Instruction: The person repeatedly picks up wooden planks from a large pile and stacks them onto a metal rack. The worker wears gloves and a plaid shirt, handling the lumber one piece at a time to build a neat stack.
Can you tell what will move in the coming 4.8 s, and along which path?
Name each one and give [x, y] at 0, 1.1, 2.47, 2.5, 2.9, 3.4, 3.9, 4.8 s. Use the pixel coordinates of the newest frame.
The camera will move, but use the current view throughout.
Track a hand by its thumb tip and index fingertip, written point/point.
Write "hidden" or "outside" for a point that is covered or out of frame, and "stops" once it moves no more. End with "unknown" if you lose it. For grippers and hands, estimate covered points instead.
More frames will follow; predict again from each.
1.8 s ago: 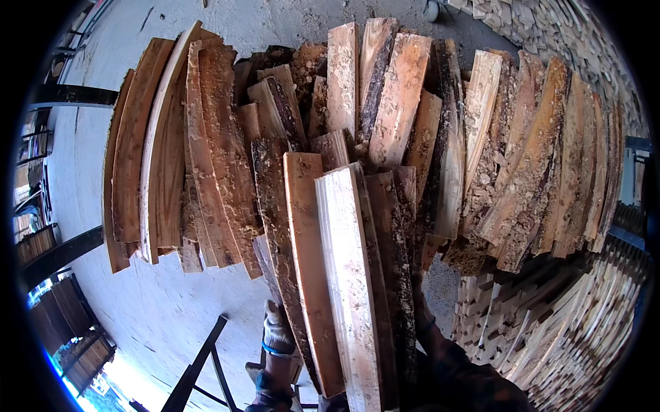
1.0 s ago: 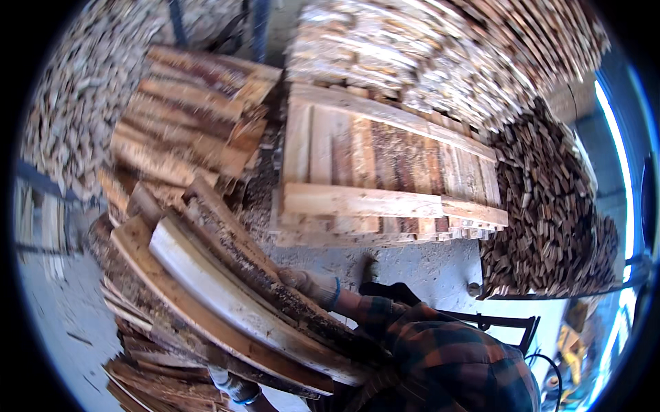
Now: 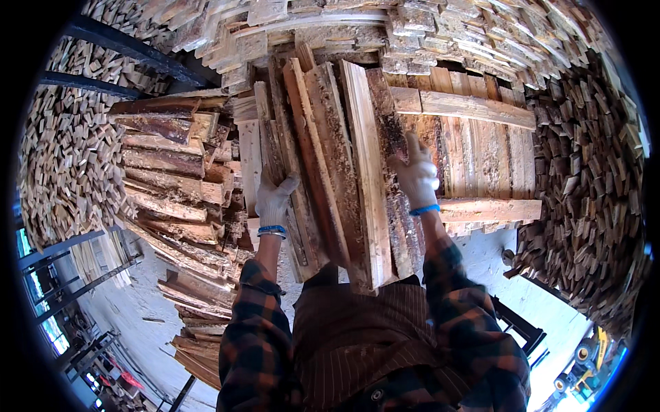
narrow pale sawdust-covered plank: hidden [406, 168] [458, 183] [460, 184] [467, 174] stops
smooth orange plank: hidden hidden [305, 169] [307, 167] [261, 178] [246, 171] [240, 175] [244, 170]
left hand: [290, 176]/[275, 163] [258, 178]/[254, 169] [316, 180]/[282, 176] [317, 179]/[285, 174] [257, 200]/[252, 190] [245, 180]/[235, 177] [243, 176]/[241, 181] [240, 174]/[243, 178]
right hand: [389, 157]/[411, 136] [413, 168]/[419, 155] [465, 180]/[480, 163] [465, 179]/[483, 161] [360, 205]/[385, 161] [419, 181]/[431, 155] [401, 195]/[428, 166] [426, 175]/[441, 156]

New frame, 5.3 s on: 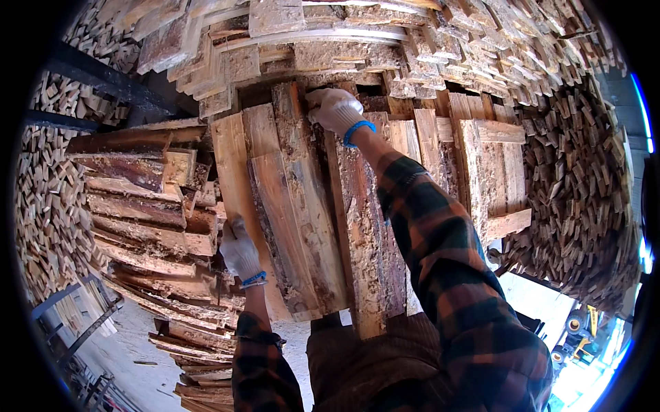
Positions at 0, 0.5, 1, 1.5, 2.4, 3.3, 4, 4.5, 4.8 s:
narrow pale sawdust-covered plank: [473, 185] [473, 185] [469, 208] [500, 199] [509, 189] stops
smooth orange plank: [242, 211] [244, 229] stops
long reddish-brown plank: [432, 165] [432, 165] [432, 165] [432, 165] [469, 187] [466, 183] [373, 334] [354, 317] [367, 285]
dark bark plank with sawdust: [361, 227] [361, 227] [355, 233] [448, 209] [452, 197] [452, 197] [452, 197] [458, 201] [465, 199]
pale greyish plank: [416, 217] [416, 217] [416, 217] [416, 217] [411, 220] [387, 200] [422, 184] stops
left hand: [235, 220]/[229, 220] [228, 221]/[215, 221] [377, 243]/[348, 217] [462, 211]/[433, 190] [426, 220]/[401, 194] [381, 278]/[394, 269] [346, 339]/[351, 329] [332, 323]/[333, 309] [379, 303]/[367, 289]
right hand: [312, 111]/[308, 95] [488, 118]/[478, 107] [451, 224]/[482, 193] [486, 204]/[502, 180] [469, 196]/[471, 181] [477, 194]/[474, 181] [419, 312]/[409, 296] [443, 222]/[448, 192] [403, 315]/[383, 270]

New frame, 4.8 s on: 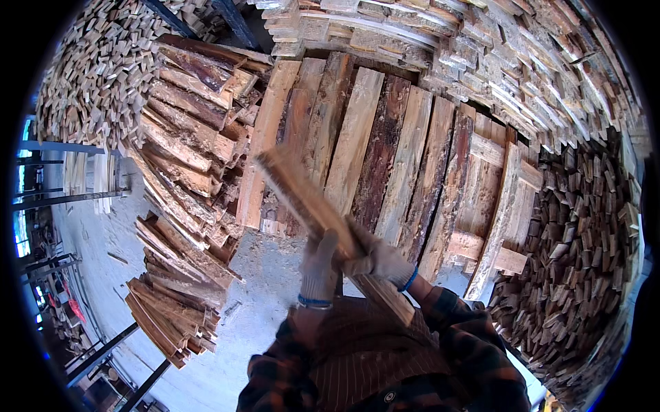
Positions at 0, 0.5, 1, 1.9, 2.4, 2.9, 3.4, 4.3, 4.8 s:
narrow pale sawdust-covered plank: [501, 219] [501, 219] [501, 219] [501, 219] [496, 209] [482, 188] [444, 195] [346, 97] [345, 92]
smooth orange plank: [263, 139] [263, 139] [253, 141] [256, 135] [254, 153] stops
long reddish-brown plank: [332, 232] [381, 184] [370, 184] [370, 184] [358, 190] [355, 183] [289, 261] [295, 250] [285, 248]
short reddish-grey plank: [293, 144] [291, 146] [488, 197] [472, 194] [478, 186] [478, 186] [478, 186] hidden hidden
left hand: [329, 234]/[328, 224] [305, 187]/[278, 159] [242, 145]/[223, 144] [246, 141]/[236, 145] [376, 178]/[346, 151] [385, 180]/[360, 154] [290, 256]/[285, 237] [282, 237]/[286, 239] [283, 239]/[282, 239]
right hand: [348, 262]/[350, 220] [366, 190]/[388, 166] [479, 201]/[488, 186] [465, 193]/[476, 183] [476, 216]/[500, 207] [483, 187]/[487, 175] [465, 208]/[466, 187] [360, 120]/[354, 91] [374, 118]/[357, 87]

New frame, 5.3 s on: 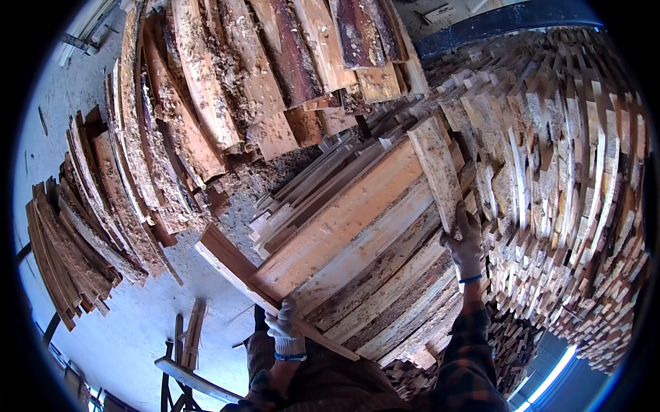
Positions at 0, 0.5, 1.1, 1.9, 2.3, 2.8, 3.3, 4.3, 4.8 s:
long reddish-brown plank: [273, 301] [276, 302] [300, 326] [345, 292] [347, 310] stops
bundle of rough sawdusty planks: hidden hidden hidden hidden [130, 208] [123, 218] [112, 206] [119, 205] [128, 226]
left hand: [285, 303]/[282, 297] [280, 299]/[281, 288] [288, 322]/[301, 305] [211, 365]/[214, 366] [158, 303]/[164, 301] [129, 271]/[140, 270] [121, 240]/[122, 236] [111, 238]/[114, 232] [151, 278]/[153, 269]
right hand: [445, 239]/[461, 206] [436, 231]/[452, 201] [337, 360]/[349, 320] [352, 313]/[365, 294] [234, 286]/[238, 271] [164, 284]/[171, 282] [150, 277]/[162, 264] [143, 227]/[159, 219] [161, 255]/[166, 242]

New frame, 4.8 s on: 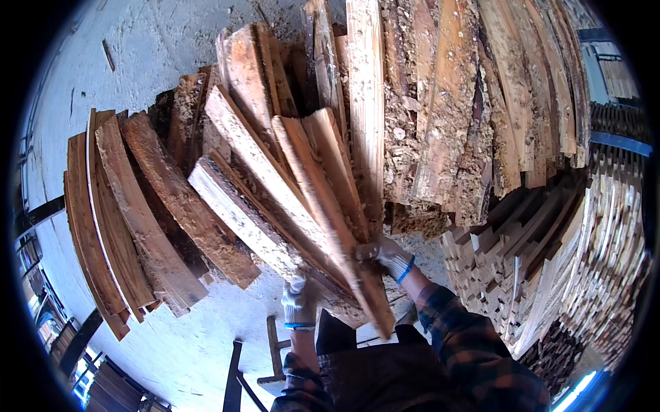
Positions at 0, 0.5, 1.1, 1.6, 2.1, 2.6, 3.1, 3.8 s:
bundle of rough sawdusty planks: [294, 216] [351, 312] [616, 256] [571, 268] [573, 294] [525, 322] [526, 322] hidden
wide golden plank: hidden hidden hidden hidden hidden [536, 327] [520, 336] [520, 335]
pale yellow plank with bark edge: hidden hidden hidden hidden hidden [532, 324] [540, 325] [543, 338]
left hand: [295, 285]/[296, 273] [330, 336]/[328, 322] [563, 354]/[573, 342] [552, 315]/[566, 295] [561, 342]/[565, 327] [530, 333]/[532, 315] [522, 342]/[538, 329] [542, 344]/[552, 324]
right hand: [365, 261]/[352, 243] [356, 323]/[347, 307] [575, 376]/[608, 327] [549, 314]/[556, 309] [548, 342]/[553, 332] [529, 339]/[536, 336] [519, 347]/[517, 343] [529, 347]/[530, 341]

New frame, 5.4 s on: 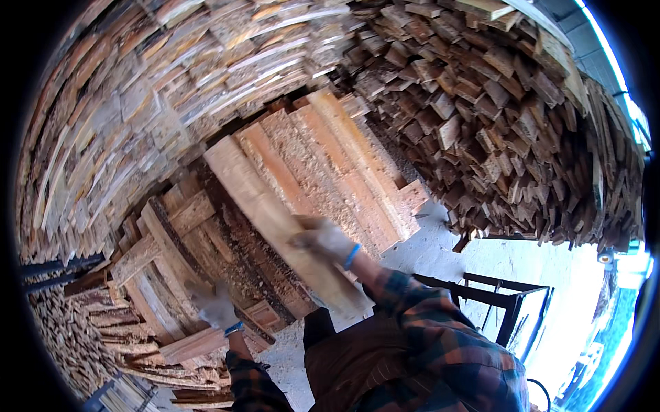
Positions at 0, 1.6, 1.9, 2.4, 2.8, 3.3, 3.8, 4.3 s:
long reddish-brown plank: [211, 338] [211, 338] [219, 329] [218, 334] [219, 334] [236, 324] [193, 349] [193, 349]
pale yellow plank with bark edge: [284, 227] [375, 304] [352, 289] [342, 272] [338, 260] [349, 251] [297, 316] hidden
left hand: [218, 280]/[186, 284] [243, 316]/[222, 293] [222, 299]/[202, 288] [221, 300]/[199, 290] [219, 303]/[200, 293] [227, 297]/[207, 286] [219, 342]/[196, 333] [241, 406]/[246, 406]
right hand: [293, 242]/[292, 221] [363, 290]/[363, 287] [347, 275]/[356, 274] [361, 271]/[334, 245] [334, 266]/[315, 257] [345, 252]/[320, 247] [284, 325]/[260, 308] [233, 388]/[227, 374]

